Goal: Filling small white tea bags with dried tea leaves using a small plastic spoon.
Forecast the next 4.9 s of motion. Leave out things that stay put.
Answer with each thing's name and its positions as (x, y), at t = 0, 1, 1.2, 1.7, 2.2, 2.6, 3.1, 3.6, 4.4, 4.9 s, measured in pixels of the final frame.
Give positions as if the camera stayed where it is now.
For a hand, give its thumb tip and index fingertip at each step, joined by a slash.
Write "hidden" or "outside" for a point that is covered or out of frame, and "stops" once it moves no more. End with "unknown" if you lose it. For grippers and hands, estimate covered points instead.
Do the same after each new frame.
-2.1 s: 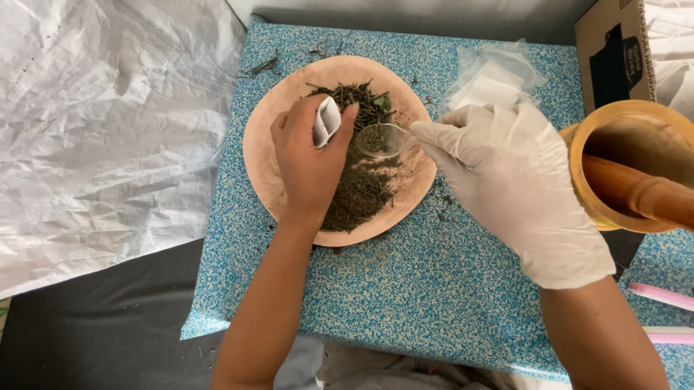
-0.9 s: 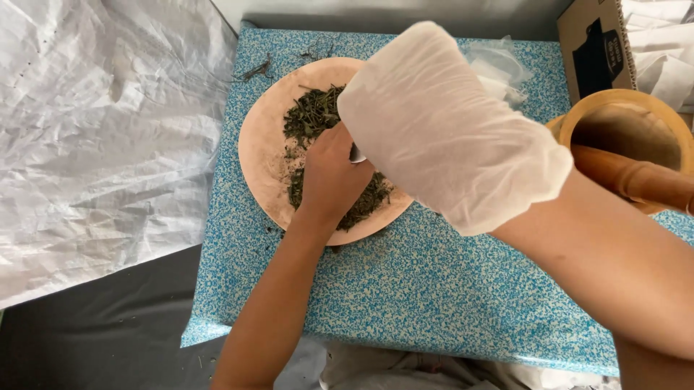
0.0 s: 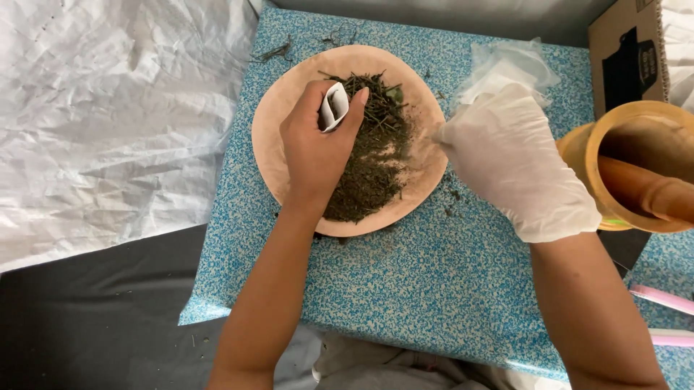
clear plastic spoon: (423, 143) (401, 150) (393, 156) (404, 162) (416, 167) stops
small white tea bag: (334, 107) (339, 104) (332, 107) (447, 203) (618, 297) outside outside (681, 250) stops
left hand: (365, 96)/(350, 105) (366, 95)/(353, 99) (342, 82)/(355, 76) (465, 191)/(497, 126) (559, 284)/(563, 273) (676, 322)/(672, 314) (664, 288)/(659, 263) (598, 275)/(601, 257) (558, 231)/(567, 208) (562, 232)/(572, 207)
right hand: (475, 133)/(461, 147) (425, 136)/(412, 132) (404, 153)/(402, 152) (450, 197)/(452, 178) (620, 298)/(607, 279) (679, 327)/(685, 301) outside outside outside outside

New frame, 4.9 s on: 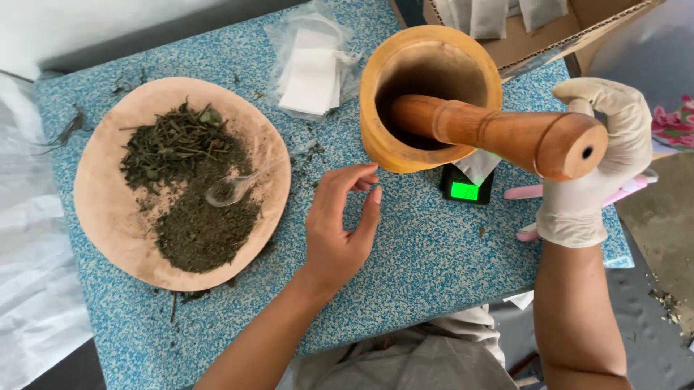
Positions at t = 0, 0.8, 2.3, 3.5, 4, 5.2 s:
small white tea bag: (309, 81) (309, 81) (309, 81) (289, 73) (220, 138) (261, 185)
left hand: (377, 195)/(375, 167) (209, 160)/(195, 140) (131, 160)/(100, 140) (158, 160)/(143, 142) (204, 151)/(222, 136) (284, 172)/(267, 144)
right hand: (583, 93)/(567, 93) (528, 117)/(522, 106) (409, 271)/(379, 235) (303, 95)/(312, 107) (254, 169)/(211, 164) (265, 179)/(249, 182)

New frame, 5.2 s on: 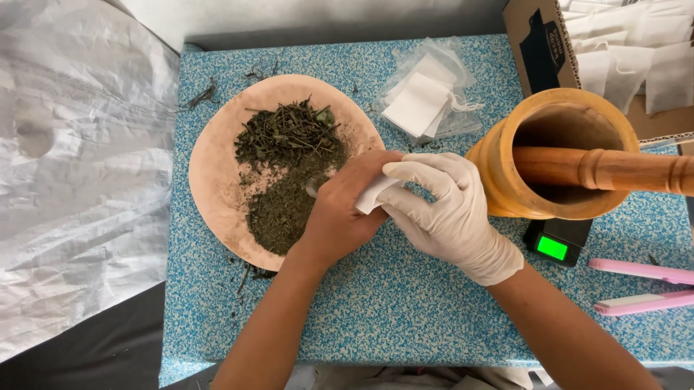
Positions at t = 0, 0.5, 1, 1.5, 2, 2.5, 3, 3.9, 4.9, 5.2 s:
clear plastic spoon: (316, 186) (316, 186) (316, 186) (318, 185) (315, 176) (320, 189) (335, 184) (334, 175) hidden hidden
small white tea bag: (374, 194) (371, 195) (313, 172) (246, 156) (232, 156) (241, 156) (244, 157) (255, 155) (314, 170) (289, 163)
left hand: (404, 188)/(404, 160) (388, 186)/(395, 167) (347, 159)/(329, 152) (282, 136)/(259, 132) (269, 134)/(244, 132) (277, 137)/(250, 132) (276, 137)/(250, 133) (283, 137)/(263, 139) (315, 158)/(315, 168) (328, 159)/(315, 162)
right hand: (384, 189)/(373, 188) (405, 181)/(389, 194) (369, 176)/(343, 171) (345, 177)/(350, 176) (352, 173)/(342, 170) (347, 183)/(345, 175) (382, 173)/(366, 179) (361, 174)/(345, 163) (358, 147)/(359, 163) (373, 123)/(375, 141)

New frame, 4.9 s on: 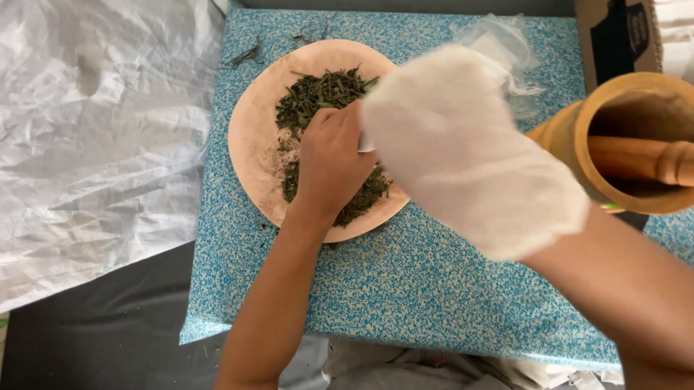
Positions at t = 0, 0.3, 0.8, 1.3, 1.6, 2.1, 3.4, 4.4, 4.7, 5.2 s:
clear plastic spoon: hidden hidden (389, 142) (372, 164) stops
small white tea bag: (365, 141) (344, 130) (298, 106) (426, 195) (577, 266) (650, 219) (650, 219) (652, 228) (629, 276) (482, 186)
left hand: (367, 129)/(368, 139) (378, 132)/(365, 134) (322, 92)/(326, 80) (454, 199)/(492, 160) (505, 273)/(551, 214) (516, 263)/(556, 243) (519, 265)/(556, 248) (517, 267)/(549, 251) (530, 283)/(552, 244) (470, 196)/(464, 185)
right hand: (419, 120)/(417, 137) (444, 94)/(442, 114) (438, 132)/(436, 144) (443, 224)/(442, 192) (593, 271)/(601, 248) outside (676, 200)/outside (657, 204)/(674, 203) (620, 281)/(634, 269) (497, 202)/(518, 171)

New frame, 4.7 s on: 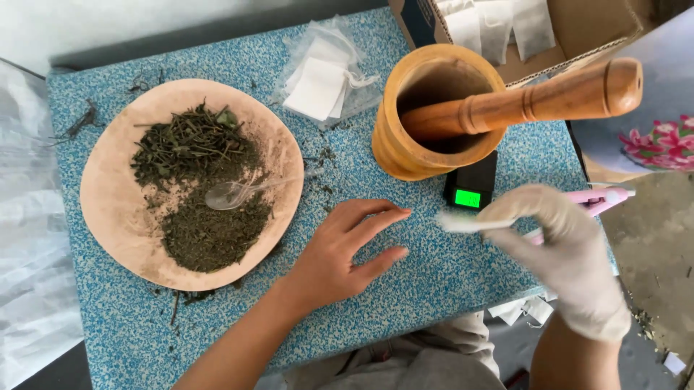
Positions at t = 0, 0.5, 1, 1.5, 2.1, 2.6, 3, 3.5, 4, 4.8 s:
clear plastic spoon: (250, 190) (250, 190) (250, 190) (250, 190) (250, 190) (250, 190) (251, 186) (252, 181) (273, 199) (251, 176)
small white tea bag: (473, 222) (308, 188) (328, 186) (329, 215) (332, 238) (331, 244) (199, 200) (156, 187) (163, 188) (194, 185)
left hand: (403, 256)/(408, 214) (323, 195)/(312, 187) (332, 191)/(327, 186) (348, 216)/(354, 189) (355, 240)/(358, 218) (355, 244)/(354, 214) (236, 195)/(220, 190) (182, 162)/(164, 174) (190, 171)/(172, 179) (214, 171)/(198, 178)
right hand: (479, 226)/(481, 213) (334, 196)/(327, 166) (336, 184)/(334, 177) (330, 212)/(335, 211) (325, 238)/(337, 215) (333, 232)/(344, 235) (220, 186)/(218, 179) (275, 173)/(278, 171) (304, 172)/(279, 181) (284, 166)/(256, 161)

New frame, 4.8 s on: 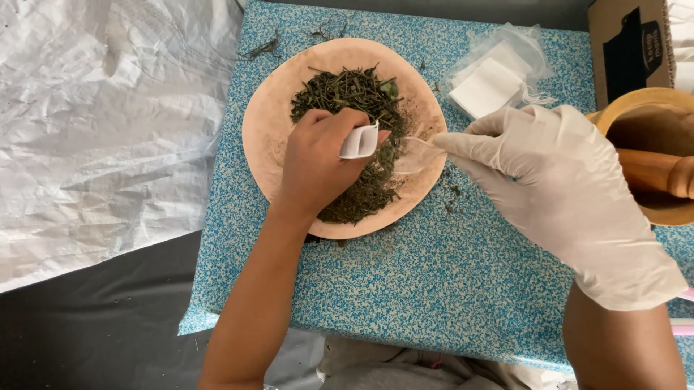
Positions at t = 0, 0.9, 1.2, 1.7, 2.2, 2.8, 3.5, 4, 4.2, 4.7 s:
clear plastic spoon: (423, 152) (430, 128) (433, 119) (405, 144) (386, 161) stops
small white tea bag: (360, 141) (382, 151) (363, 134) (372, 150) (545, 304) (636, 230) (633, 237) (633, 237) (641, 239) hidden
left hand: (384, 135)/(366, 135) (395, 147)/(386, 142) (384, 130)/(369, 125) (404, 154)/(426, 153) (581, 318)/(595, 319) (586, 297)/(605, 291) (577, 316)/(597, 309) (577, 313)/(600, 308) stops
right hand: (463, 154)/(439, 140) (462, 129)/(460, 154) (547, 101)/(526, 137) (437, 175)/(440, 137) (583, 318)/(586, 280) (683, 215)/(676, 209) outside (672, 207)/(690, 190) (662, 213)/(677, 200) unknown

